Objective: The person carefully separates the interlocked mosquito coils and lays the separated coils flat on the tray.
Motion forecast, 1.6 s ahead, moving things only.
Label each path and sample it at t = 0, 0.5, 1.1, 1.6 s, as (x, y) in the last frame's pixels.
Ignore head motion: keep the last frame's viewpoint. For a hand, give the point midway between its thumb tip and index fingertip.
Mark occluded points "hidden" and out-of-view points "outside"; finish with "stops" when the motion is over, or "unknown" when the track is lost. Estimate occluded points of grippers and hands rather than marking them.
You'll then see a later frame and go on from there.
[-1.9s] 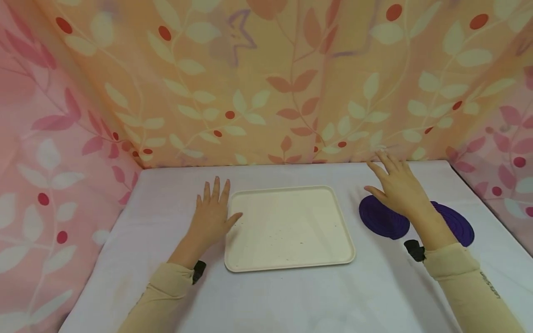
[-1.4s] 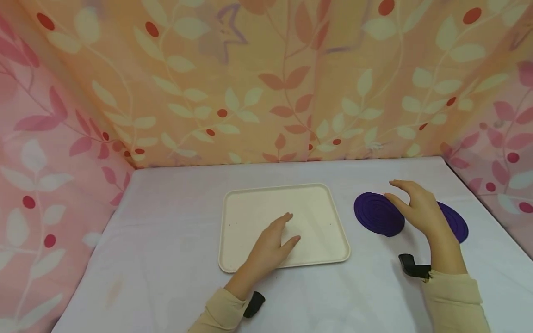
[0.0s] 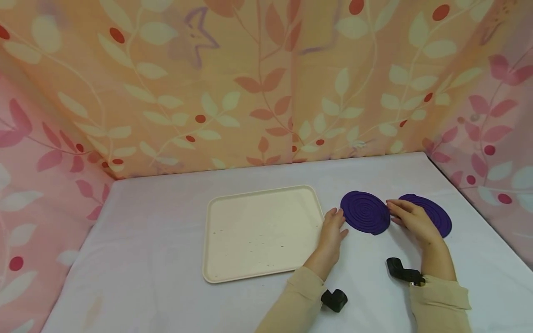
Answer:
left hand: (341, 209) (345, 213) (351, 222) (349, 218)

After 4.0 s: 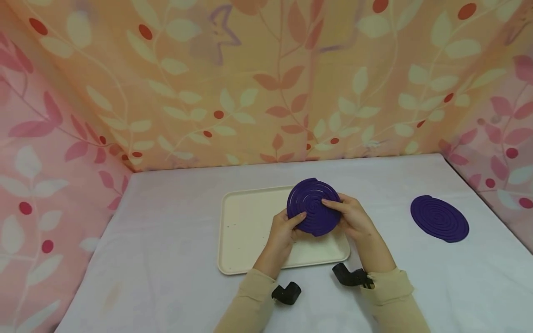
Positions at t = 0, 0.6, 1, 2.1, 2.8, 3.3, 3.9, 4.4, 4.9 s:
purple spiral mosquito coil: (314, 207) (288, 213) (279, 217) (282, 223) stops
purple spiral mosquito coil: (315, 207) (289, 213) (280, 217) (283, 223) stops
left hand: (305, 212) (278, 217) (270, 219) (277, 227) stops
right hand: (322, 198) (294, 208) (287, 217) (287, 220) (287, 220) (291, 220) (290, 221) (290, 221) (291, 216)

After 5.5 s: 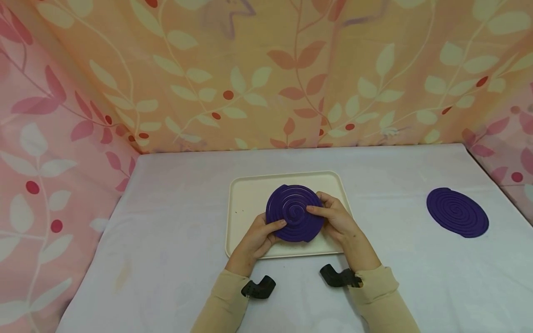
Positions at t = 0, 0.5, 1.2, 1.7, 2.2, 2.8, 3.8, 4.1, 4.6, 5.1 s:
purple spiral mosquito coil: (295, 214) (295, 213) (298, 204) (297, 204) (298, 204) (299, 197) (295, 200) stops
purple spiral mosquito coil: (296, 214) (296, 213) (299, 204) (298, 204) (299, 204) (300, 197) (297, 199) stops
left hand: (287, 218) (288, 217) (281, 209) (278, 206) (282, 208) (280, 205) (276, 204) (275, 203) (273, 202) (279, 207)
right hand: (308, 207) (306, 206) (311, 199) (314, 196) (318, 191) (320, 190) (317, 197) (316, 197) stops

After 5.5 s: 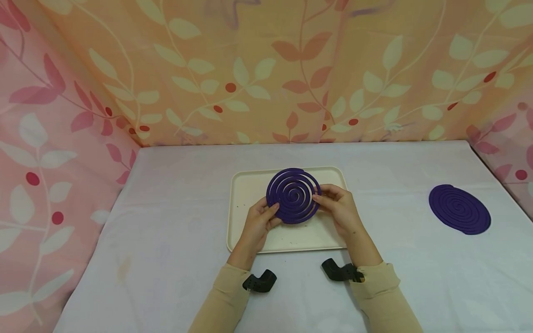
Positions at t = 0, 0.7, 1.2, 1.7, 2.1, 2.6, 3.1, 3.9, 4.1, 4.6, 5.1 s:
purple spiral mosquito coil: (292, 196) (291, 194) (292, 193) (291, 190) (291, 188) (289, 193) (291, 197) (278, 187) (271, 186) (266, 191) (263, 190)
purple spiral mosquito coil: (295, 195) (294, 194) (294, 193) (293, 190) (293, 188) (292, 194) (295, 196) (301, 188) (307, 185) (312, 186) (311, 183)
left hand: (279, 201) (277, 199) (277, 199) (277, 195) (273, 192) (272, 188) (275, 192) (266, 189) (258, 188) (256, 196) (252, 200)
right hand: (314, 194) (308, 196) (306, 198) (308, 193) (308, 192) (305, 194) (307, 192) (315, 186) (319, 185) (326, 184) (331, 185)

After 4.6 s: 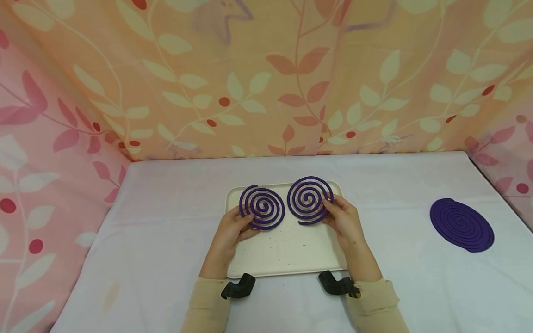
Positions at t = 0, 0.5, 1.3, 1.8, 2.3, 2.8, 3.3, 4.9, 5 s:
purple interlocked mosquito coil pair: (461, 225) (461, 225) (461, 225) (461, 225) (461, 225) (461, 225) (461, 225) (450, 228) (444, 228)
left hand: (252, 211) (248, 216) (231, 208) (234, 204) (323, 229) (408, 256) (435, 235) (421, 237) (420, 237)
right hand: (324, 199) (329, 199) (336, 195) (337, 190) (405, 200) (463, 211) (504, 219) (480, 223) (474, 222)

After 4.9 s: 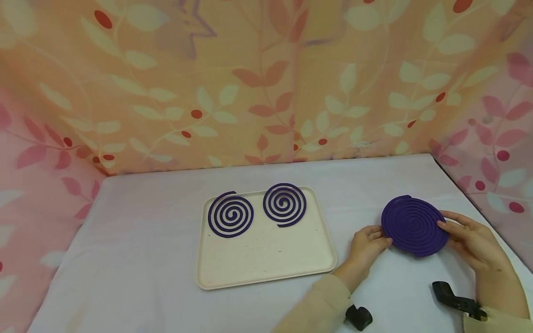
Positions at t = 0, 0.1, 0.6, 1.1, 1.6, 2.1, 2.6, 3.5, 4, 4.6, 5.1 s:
purple interlocked mosquito coil pair: (415, 226) (409, 226) (380, 228) (345, 238) (314, 245) (291, 244) (274, 244) (260, 244) (259, 245) (260, 243) (269, 234)
left hand: (390, 235) (389, 236) (376, 233) (340, 242) (309, 251) (285, 250) (268, 247) (256, 248) (256, 250) (252, 248) (250, 239)
right hand: (441, 219) (436, 218) (403, 219) (360, 231) (329, 239) (304, 238) (287, 238) (271, 239) (271, 239) (273, 231) (287, 222)

